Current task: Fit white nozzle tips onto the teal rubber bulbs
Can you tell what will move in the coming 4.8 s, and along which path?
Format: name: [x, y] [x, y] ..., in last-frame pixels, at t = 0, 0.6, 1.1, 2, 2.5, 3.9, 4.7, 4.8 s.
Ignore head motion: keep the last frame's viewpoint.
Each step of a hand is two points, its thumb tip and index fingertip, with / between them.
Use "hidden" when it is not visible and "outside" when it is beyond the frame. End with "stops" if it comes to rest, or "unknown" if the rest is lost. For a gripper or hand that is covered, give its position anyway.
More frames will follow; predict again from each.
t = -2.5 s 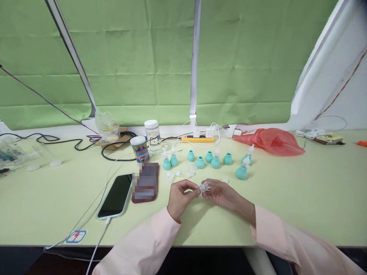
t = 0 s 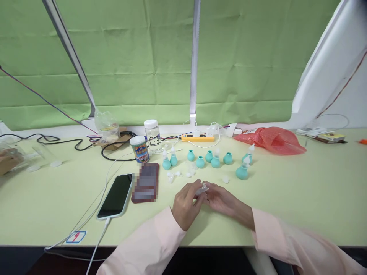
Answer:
teal rubber bulb: [228, 159] [228, 159] [228, 159] [228, 159] [226, 158] [200, 191] [207, 190] [209, 192]
clear plastic nozzle: [202, 189] [200, 187] [201, 189] [200, 190] [201, 192] [194, 182] stops
left hand: [202, 194]/[204, 184] [199, 192]/[198, 191] [201, 193]/[203, 183] [202, 194]/[204, 186] [204, 196]/[204, 187] [197, 188]/[195, 176] [195, 182]/[189, 179] [196, 183]/[191, 178]
right hand: [205, 184]/[200, 185] [204, 189]/[203, 191] [207, 190]/[207, 190] [213, 176]/[213, 171] [221, 158]/[225, 149] [200, 197]/[195, 182] [204, 196]/[201, 189] [203, 195]/[202, 189]

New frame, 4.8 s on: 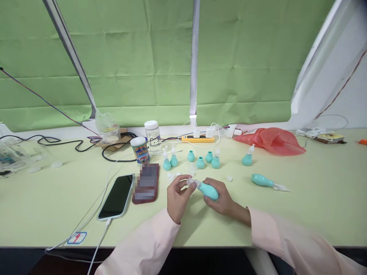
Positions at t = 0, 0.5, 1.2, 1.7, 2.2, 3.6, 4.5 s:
teal rubber bulb: [209, 192] [212, 190] [205, 193] [208, 188] [208, 201] [207, 193] [182, 193]
clear plastic nozzle: [194, 183] [198, 188] [196, 190] [194, 182] [194, 199] [192, 187] [180, 176]
left hand: [196, 184]/[192, 179] [195, 184]/[197, 195] [193, 187]/[195, 186] [192, 180]/[193, 179] [191, 181]/[190, 198] [198, 187]/[196, 194] [184, 176]/[184, 177]
right hand: [204, 195]/[203, 189] [204, 192]/[203, 186] [196, 198]/[193, 190] [200, 192]/[201, 187] [199, 206]/[200, 195] [196, 198]/[199, 191] [235, 182]/[229, 178]

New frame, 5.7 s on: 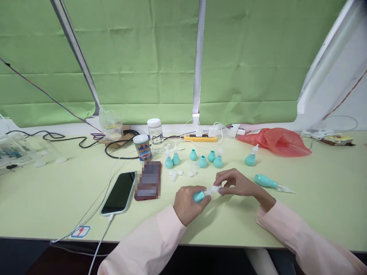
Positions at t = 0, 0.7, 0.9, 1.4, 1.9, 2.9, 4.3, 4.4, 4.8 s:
teal rubber bulb: [198, 197] [200, 200] [199, 199] [202, 193] [237, 164] stops
teal rubber bulb with white nozzle: [267, 182] [267, 182] [267, 182] [267, 182] [267, 182] [261, 179] [248, 172] stops
clear plastic nozzle: [208, 192] [209, 195] [209, 194] [211, 183] [221, 174] [239, 157] stops
white nozzle tip: [216, 189] [215, 192] [214, 191] [216, 179] [225, 169] [240, 153] stops
white nozzle tip: hidden hidden hidden hidden hidden [190, 175] hidden hidden [198, 179]
left hand: [208, 196]/[209, 194] [209, 198]/[210, 199] [209, 196]/[210, 201] [210, 193]/[208, 178] [190, 195]/[192, 195] [186, 197]/[192, 197] [190, 195]/[192, 198] [189, 195]/[192, 198] [193, 192]/[195, 193]
right hand: [220, 192]/[214, 189] [219, 193]/[213, 193] [218, 191]/[211, 192] [216, 175]/[214, 178] [242, 151]/[241, 149] [267, 184]/[260, 174] [201, 177]/[186, 172] [200, 178]/[188, 176] [203, 176]/[198, 172]

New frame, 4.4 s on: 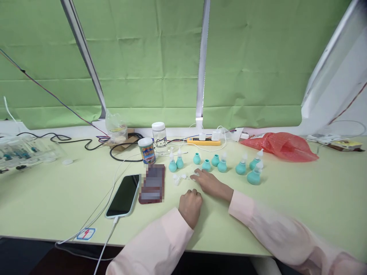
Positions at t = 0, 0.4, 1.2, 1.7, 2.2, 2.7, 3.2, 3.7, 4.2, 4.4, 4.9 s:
teal rubber bulb: [206, 166] [206, 166] [206, 166] [206, 166] [206, 166] [206, 166] [206, 166] [206, 166] [206, 166] [207, 165] [211, 172]
clear plastic nozzle: hidden [207, 178] [207, 187] [208, 189] [210, 188] [211, 191] [211, 192] [208, 191] [208, 192] [208, 191] [207, 188]
left hand: [195, 199]/[198, 202] [199, 196]/[201, 197] [204, 189]/[207, 185] [206, 189]/[208, 185] [205, 191]/[208, 183] [205, 191]/[209, 183] [209, 193]/[211, 186] [207, 192]/[209, 185] [209, 194]/[209, 187] [208, 194]/[209, 185] [208, 192]/[206, 185]
right hand: [205, 181]/[192, 179] [208, 180]/[203, 176] [211, 187]/[205, 185] [209, 189]/[205, 190] [211, 185]/[210, 188] [209, 187]/[209, 191] [211, 187]/[213, 195] [210, 188]/[213, 199] [208, 170]/[211, 156] [206, 168]/[208, 160] [211, 177]/[212, 171]

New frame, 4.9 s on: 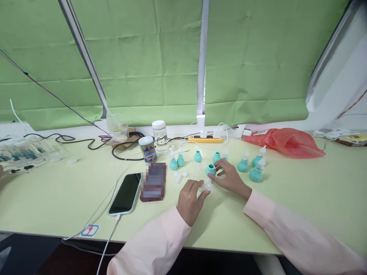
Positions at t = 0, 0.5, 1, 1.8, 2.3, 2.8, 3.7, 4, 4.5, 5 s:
teal rubber bulb: [211, 170] [223, 185] [221, 192] [220, 199] [224, 205] [220, 198] [196, 194] stops
clear plastic nozzle: [206, 186] [204, 185] [207, 190] [206, 197] [210, 203] [206, 189] [203, 184] [207, 188] stops
left hand: [208, 190]/[206, 183] [206, 188]/[209, 180] [213, 194]/[212, 187] [215, 202]/[208, 198] [219, 210]/[213, 205] [213, 195]/[211, 187] [206, 187]/[205, 189] [209, 191]/[209, 192] [210, 192]/[212, 190] [211, 193]/[213, 192]
right hand: [211, 175]/[213, 168] [222, 189]/[217, 182] [217, 192]/[215, 190] [218, 205]/[218, 203] [222, 218]/[219, 212] [215, 209]/[212, 202] [212, 184]/[208, 184] [215, 183]/[211, 174] [215, 185]/[218, 183] [217, 185]/[219, 186]

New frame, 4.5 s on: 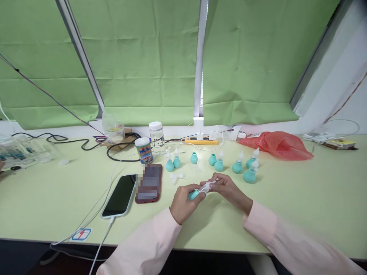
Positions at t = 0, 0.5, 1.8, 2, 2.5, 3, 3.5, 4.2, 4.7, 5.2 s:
teal rubber bulb: [194, 195] [193, 196] [230, 172] [233, 175] stops
clear plastic nozzle: [202, 189] [203, 190] hidden hidden [237, 167] stops
white nozzle tip: [208, 186] [209, 187] hidden hidden [238, 163] stops
clear plastic nozzle: [174, 179] [174, 179] [174, 179] [174, 179] [174, 179] [174, 179] [171, 186] [197, 193] [197, 191] [197, 188]
left hand: [205, 193]/[207, 191] [206, 194]/[208, 193] [204, 198]/[202, 189] [204, 203]/[203, 192] [204, 206]/[202, 196] [206, 208]/[203, 197] [203, 206]/[201, 198] [199, 195]/[199, 191] [194, 200]/[198, 198] [200, 191]/[197, 186]
right hand: [210, 186]/[213, 184] [212, 186]/[214, 187] [230, 162]/[229, 161] [232, 162]/[231, 159] [198, 178]/[192, 173] [180, 182]/[170, 176] [175, 184]/[170, 184] [203, 196]/[196, 191] [185, 179]/[184, 180] [203, 183]/[201, 182]

